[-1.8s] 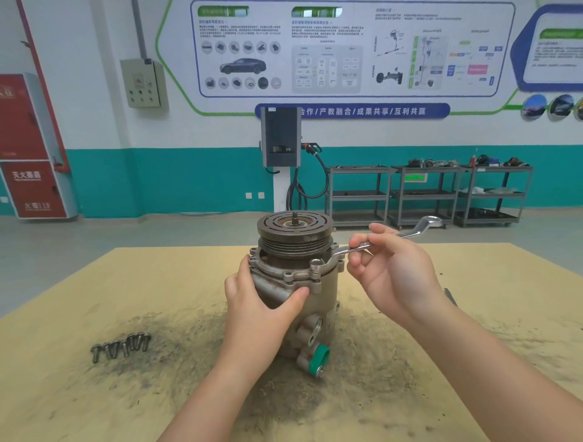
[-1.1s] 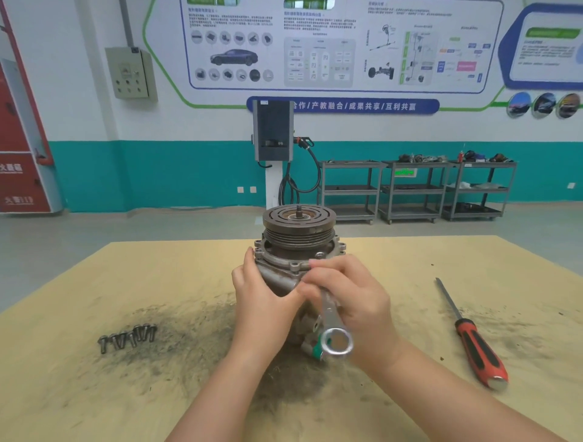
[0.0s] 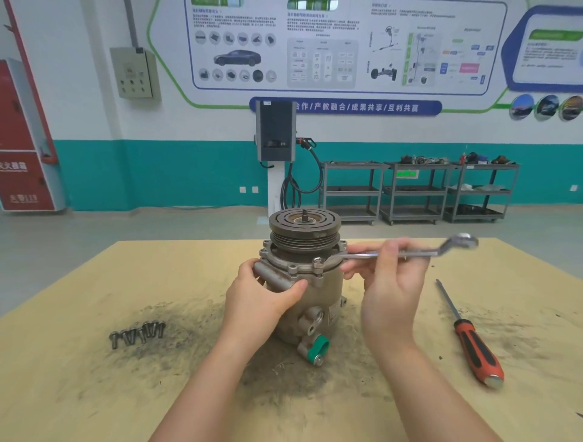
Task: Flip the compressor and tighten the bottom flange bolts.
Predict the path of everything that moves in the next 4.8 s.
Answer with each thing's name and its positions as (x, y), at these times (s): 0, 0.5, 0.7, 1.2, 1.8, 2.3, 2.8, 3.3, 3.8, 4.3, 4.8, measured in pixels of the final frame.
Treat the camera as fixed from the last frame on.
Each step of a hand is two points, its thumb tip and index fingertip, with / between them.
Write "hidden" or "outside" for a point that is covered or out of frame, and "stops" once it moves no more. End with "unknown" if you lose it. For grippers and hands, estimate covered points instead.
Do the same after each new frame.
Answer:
silver offset ring wrench: (396, 254) (327, 286) (402, 244) (406, 264) (414, 259) (387, 254) (381, 243) (322, 325) (399, 246) (409, 269) (408, 239)
left hand: (305, 281)/(267, 256) (304, 283)/(275, 266) (307, 283)/(269, 265) (311, 288)/(263, 274) (313, 289)/(264, 250) (311, 287)/(266, 248) (311, 289)/(266, 249) (310, 292)/(265, 251) (313, 286)/(266, 245) stops
right hand: (393, 235)/(385, 239) (315, 259)/(304, 245) (389, 234)/(394, 220) (391, 247)/(391, 243) (381, 240)/(394, 223) (372, 251)/(376, 235) (373, 229)/(377, 219) (299, 294)/(298, 293) (390, 236)/(397, 223) (396, 252)/(395, 248) (394, 229)/(389, 221)

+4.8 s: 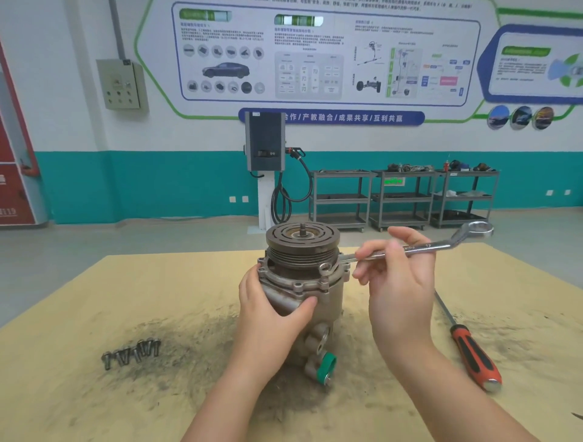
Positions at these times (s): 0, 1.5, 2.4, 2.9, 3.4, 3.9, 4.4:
metal compressor with pulley: (303, 297) (302, 297) (303, 298) (305, 297) (298, 263) (302, 298) (302, 296)
silver offset ring wrench: (407, 250) (365, 255) (397, 272) (407, 279) (288, 309) (384, 255) (346, 333)
right hand: (393, 240)/(389, 233) (358, 244)/(358, 240) (386, 257)/(384, 258) (390, 262)/(388, 265) (292, 283)/(281, 279) (376, 252)/(376, 241) (320, 299)/(301, 290)

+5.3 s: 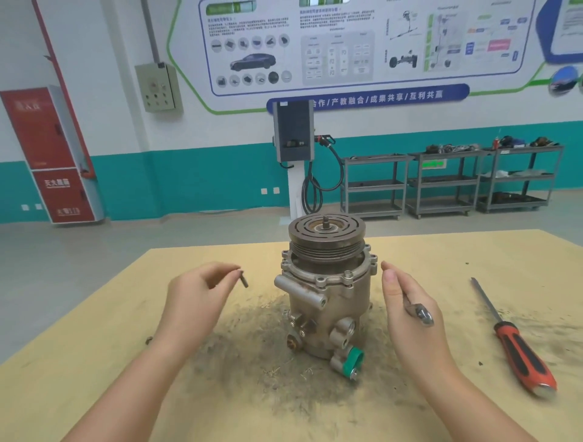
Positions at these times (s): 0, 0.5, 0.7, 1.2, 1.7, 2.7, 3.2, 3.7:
metal compressor with pulley: (326, 292) (326, 292) (326, 292) (326, 292) (326, 292) (336, 296) (337, 298) (332, 296)
silver offset ring wrench: (413, 308) (423, 305) (430, 304) (453, 290) (447, 287) (467, 260) (479, 286) (342, 288)
dark flange bolt: (243, 279) (320, 269) (320, 273) (321, 272) (321, 271) (377, 270) (378, 277) hidden
left hand: (237, 272)/(245, 278) (308, 266)/(311, 257) (309, 272)/(313, 261) (312, 272)/(315, 264) (329, 278)/(313, 241) (351, 302)/(293, 242) (336, 291)/(301, 248) (328, 283)/(297, 251)
right hand: (389, 274)/(375, 257) (394, 269)/(370, 265) (401, 269)/(372, 264) (459, 249)/(440, 259) (447, 242)/(446, 251) (460, 246)/(481, 233) (460, 265)/(451, 253) (345, 266)/(337, 271)

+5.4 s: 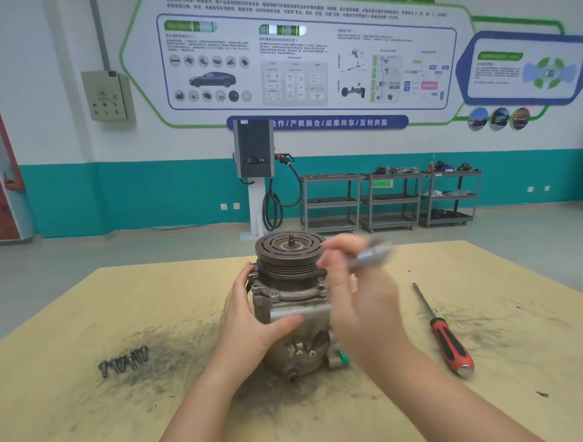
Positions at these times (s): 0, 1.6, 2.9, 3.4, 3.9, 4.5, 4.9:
metal compressor with pulley: (293, 305) (286, 286) (289, 303) stops
silver offset ring wrench: (357, 260) (295, 310) (369, 301) (361, 274) (355, 255) (369, 277) (263, 352)
dark flange bolt: (322, 283) hidden (297, 288) stops
left hand: (307, 314)/(258, 258) (299, 311)/(248, 270) (317, 304)/(247, 284) unknown
right hand: (327, 255)/(312, 251) (289, 285)/(279, 276) (341, 280)/(325, 278) unknown

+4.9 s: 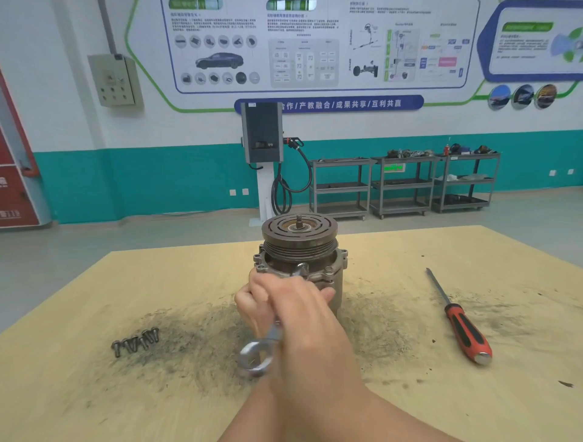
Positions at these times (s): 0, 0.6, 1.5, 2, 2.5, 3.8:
silver offset ring wrench: (271, 335) (397, 257) (386, 274) (210, 315) (381, 250) (359, 235)
right hand: (264, 308)/(252, 284) (372, 241)/(377, 227) (356, 269)/(344, 269) (207, 306)/(210, 315) (373, 214)/(356, 225) (356, 226)/(352, 217)

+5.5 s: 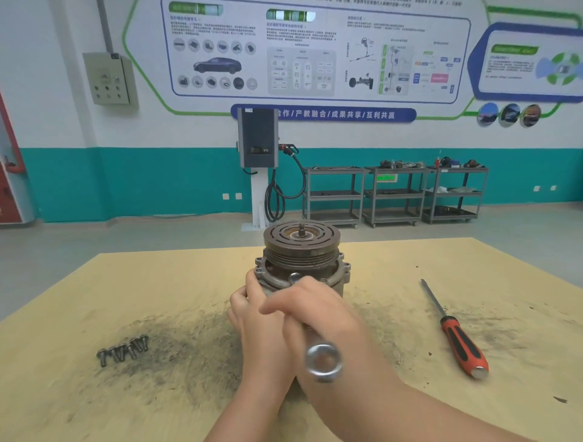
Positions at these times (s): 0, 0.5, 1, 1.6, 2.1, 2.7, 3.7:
silver offset ring wrench: hidden hidden (401, 258) (399, 318) (421, 304) (393, 226) (427, 296)
dark flange bolt: hidden hidden (302, 282) (323, 286) (329, 285) (323, 286) (329, 286)

